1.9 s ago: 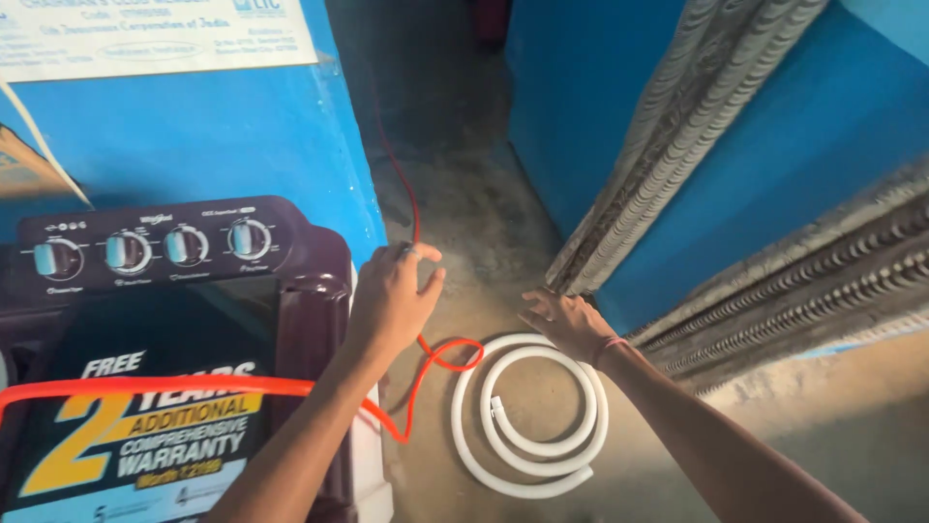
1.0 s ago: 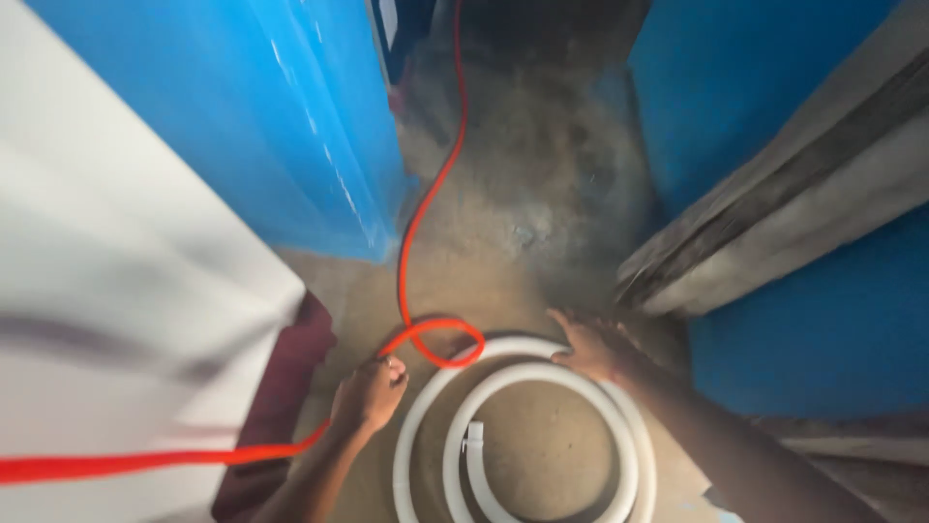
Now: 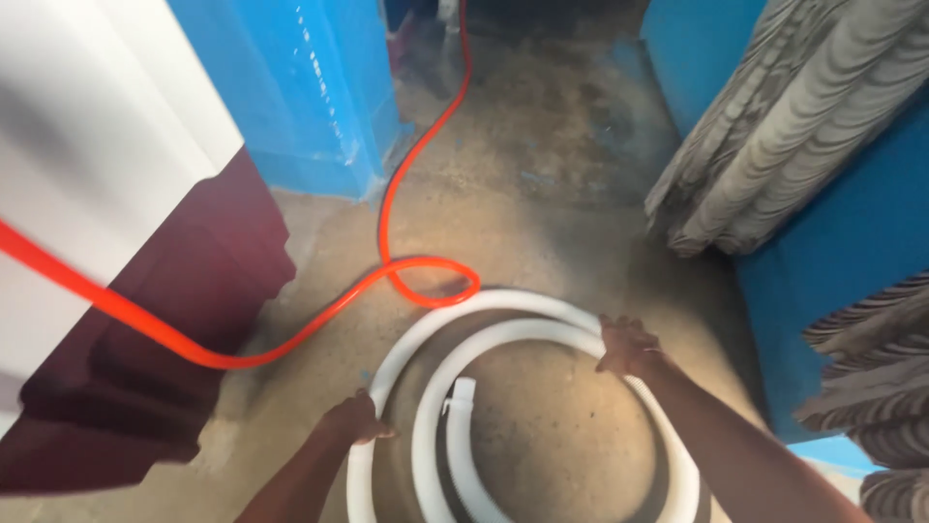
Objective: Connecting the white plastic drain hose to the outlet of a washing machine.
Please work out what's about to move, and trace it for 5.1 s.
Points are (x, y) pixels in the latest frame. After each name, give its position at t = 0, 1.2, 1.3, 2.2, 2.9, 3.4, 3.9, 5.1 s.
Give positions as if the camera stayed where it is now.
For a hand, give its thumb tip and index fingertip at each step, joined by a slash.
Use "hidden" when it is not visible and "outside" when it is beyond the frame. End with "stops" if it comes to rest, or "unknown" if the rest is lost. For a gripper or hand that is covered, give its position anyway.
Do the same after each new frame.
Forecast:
long coiled white hose: (660, 421) (715, 421) (727, 382) (672, 162) (642, 80) (621, 58) (569, 70) outside
left hand: (390, 435)/(358, 387) (434, 307)/(431, 263) (441, 289)/(431, 237) (482, 240)/(474, 231) (476, 209)/(463, 221) (482, 117)/(463, 133) (508, 115)/(495, 116) (387, 141)/(381, 149)
right hand: (597, 370)/(607, 305) (677, 345)/(711, 317) (700, 298)/(738, 268) (730, 81)/(765, 97) (676, 62)/(704, 72) (545, 151)/(534, 142) (531, 97)/(538, 110) (431, 97)/(426, 96)

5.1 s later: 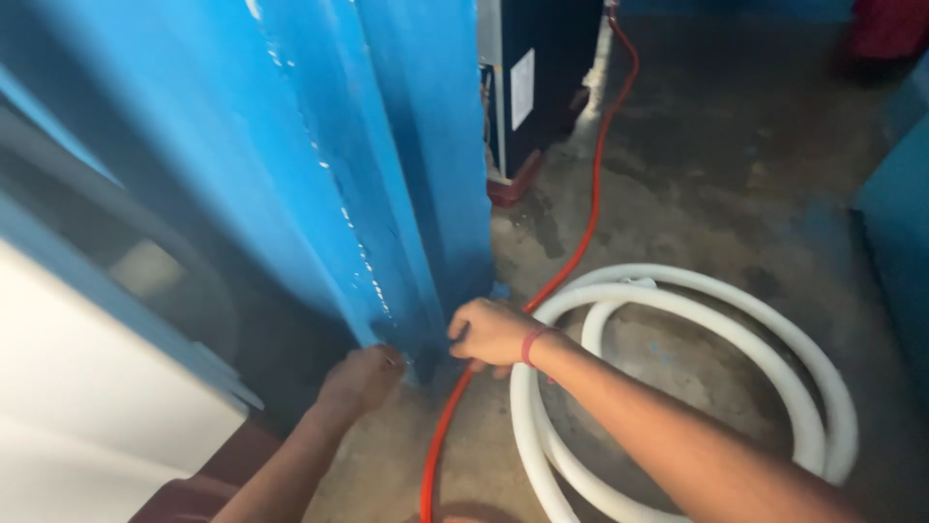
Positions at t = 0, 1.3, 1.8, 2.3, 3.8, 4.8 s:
white and maroon washing machine: (94, 385) outside outside outside outside hidden
left hand: (402, 371)/(398, 371) (155, 382)/(155, 351) outside unknown
right hand: (457, 354)/(457, 338) (165, 242)/(151, 255) (105, 359)/(111, 324) (108, 367)/(154, 317) outside/(14, 411) outside

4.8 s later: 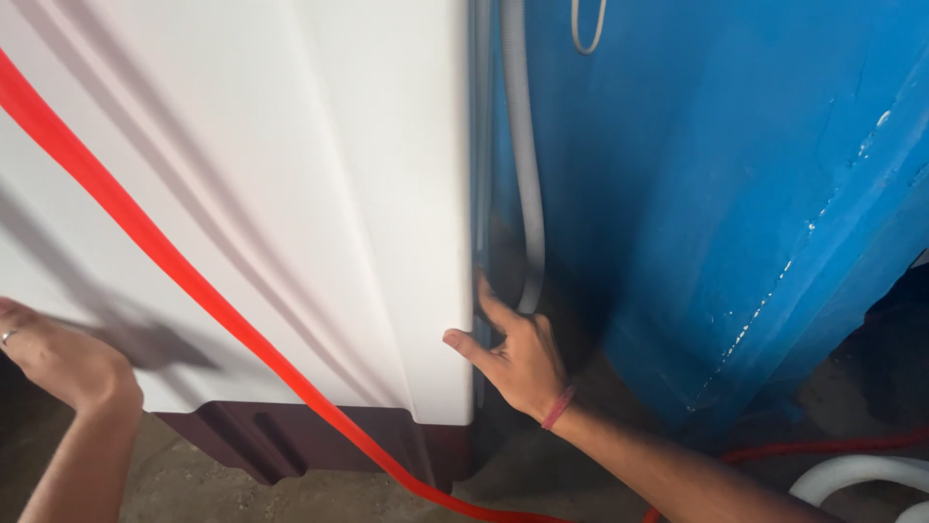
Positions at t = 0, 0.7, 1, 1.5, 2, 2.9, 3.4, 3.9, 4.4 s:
white and maroon washing machine: (261, 218) (575, 325) stops
white drain hose with hook: (528, 189) (528, 189) (528, 189) (528, 189) (545, 113) (691, 179) (768, 270) (713, 335) (720, 363)
left hand: (4, 314)/(15, 294) (618, 347)/(628, 316) (609, 279)/(569, 236) (540, 229)/(509, 222) (536, 216)/(515, 215) (654, 258)/(596, 215) (780, 302)/(761, 271) (808, 439)/(798, 411) (781, 520)/(776, 493)
right hand: (448, 334)/(480, 273) (544, 309)/(548, 298) (598, 260)/(595, 247) (555, 188)/(559, 174) (510, 152)/(524, 145) (621, 274)/(629, 245) (669, 357)/(664, 327) (830, 455)/(835, 401) outside

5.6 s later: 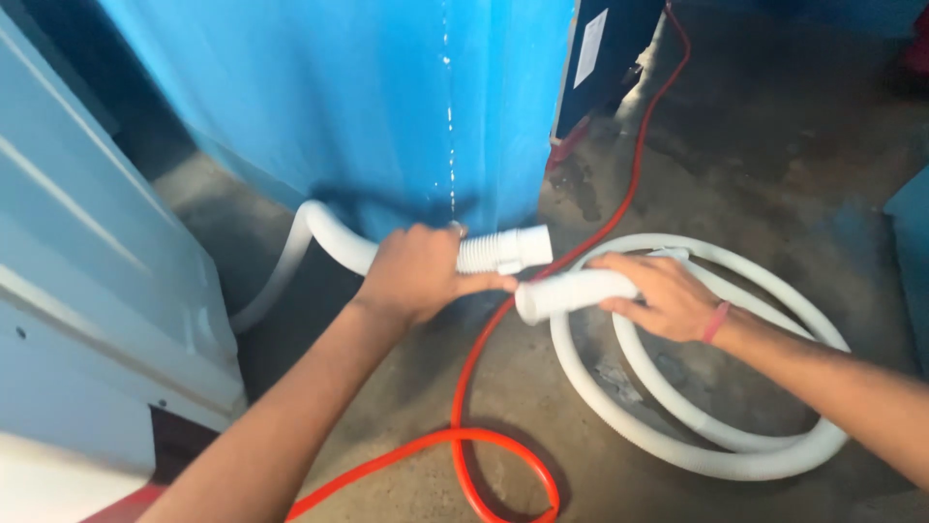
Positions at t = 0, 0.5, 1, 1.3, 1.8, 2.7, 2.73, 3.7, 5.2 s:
long coiled white hose: (726, 298) (585, 466) (551, 492) (548, 473) (535, 476) outside outside outside outside
white drain hose with hook: (334, 240) (239, 282) (229, 326) (217, 325) (213, 328) (216, 337) (215, 338) (263, 345) (235, 358)
left hand: (510, 300)/(446, 274) (409, 335)/(383, 296) (399, 397)/(364, 364) (382, 398)/(353, 359) (386, 390)/(351, 362) (384, 397)/(357, 370) (387, 396)/(357, 369) (405, 476)/(386, 424) (393, 421)/(378, 418)
right hand: (601, 310)/(590, 277) (573, 318)/(546, 277) (536, 371)/(510, 325) (539, 362)/(510, 322) (536, 364)/(509, 322) (543, 377)/(519, 333) (543, 376)/(520, 333) (513, 455)/(472, 403) (492, 420)/(484, 405)

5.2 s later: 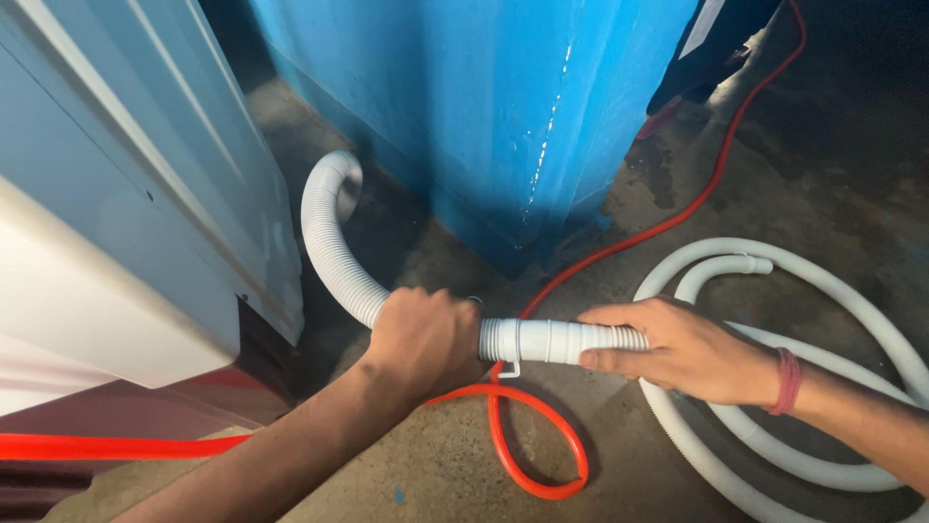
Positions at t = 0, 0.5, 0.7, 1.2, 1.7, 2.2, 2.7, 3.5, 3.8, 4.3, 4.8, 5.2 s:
long coiled white hose: (737, 426) (737, 422) (734, 418) (750, 429) (744, 428) (758, 441) (748, 316) (778, 335) (766, 341) (766, 319) (753, 322) (767, 330)
white drain hose with hook: (331, 259) (345, 263) (339, 257) (363, 256) (338, 254) (345, 262) (342, 271) (338, 286) (345, 291) (343, 270) (324, 284) (326, 294)
left hand: (468, 349)/(453, 343) (478, 360)/(466, 343) (490, 356)/(500, 312) (508, 420)/(511, 338) (517, 361)/(504, 300) (526, 381)/(503, 330) (525, 400)/(499, 331) (524, 386)/(504, 347) (527, 411)/(516, 369) (529, 381)/(490, 340) (501, 404)/(478, 370) (509, 382)/(488, 364)
right hand: (580, 362)/(566, 349) (588, 359)/(581, 378) (590, 355)/(583, 373) (562, 399)/(542, 355) (574, 362)/(548, 297) (583, 376)/(552, 312) (573, 393)/(547, 326) (573, 383)/(564, 330) (570, 401)/(553, 365) (579, 390)/(569, 354) (603, 355)/(588, 317) (613, 362)/(588, 318)

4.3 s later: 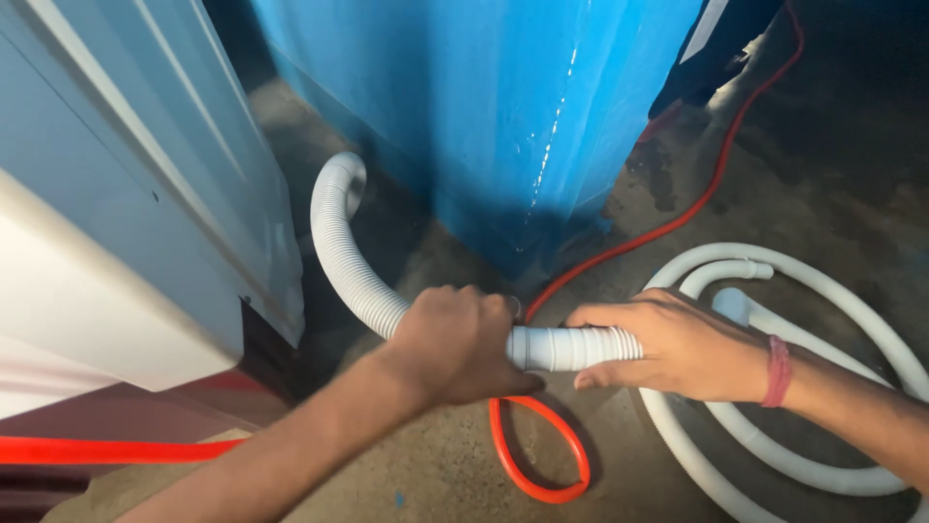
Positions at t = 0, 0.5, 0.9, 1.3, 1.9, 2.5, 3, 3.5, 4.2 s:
long coiled white hose: (762, 320) (749, 323) (762, 331) (751, 342) (753, 345) (760, 352) (729, 409) (725, 378) (760, 392)
white drain hose with hook: (343, 269) (324, 283) (326, 293) (328, 300) (340, 285) (356, 294) (385, 287) (402, 218) (473, 198)
left hand: (527, 380)/(489, 340) (499, 404)/(477, 369) (507, 381)/(487, 363) (498, 385)/(491, 372) (511, 373)/(493, 350) (521, 389)/(519, 375) (541, 390)/(538, 372) (494, 333)/(498, 271) (382, 362)/(356, 325)
right hand: (577, 389)/(567, 354) (601, 355)/(586, 317) (610, 362)/(586, 318) (594, 376)/(592, 365) (564, 391)/(568, 366) (592, 382)/(593, 367) (594, 430)/(604, 415) (575, 391)/(573, 368) (631, 353)/(620, 294)

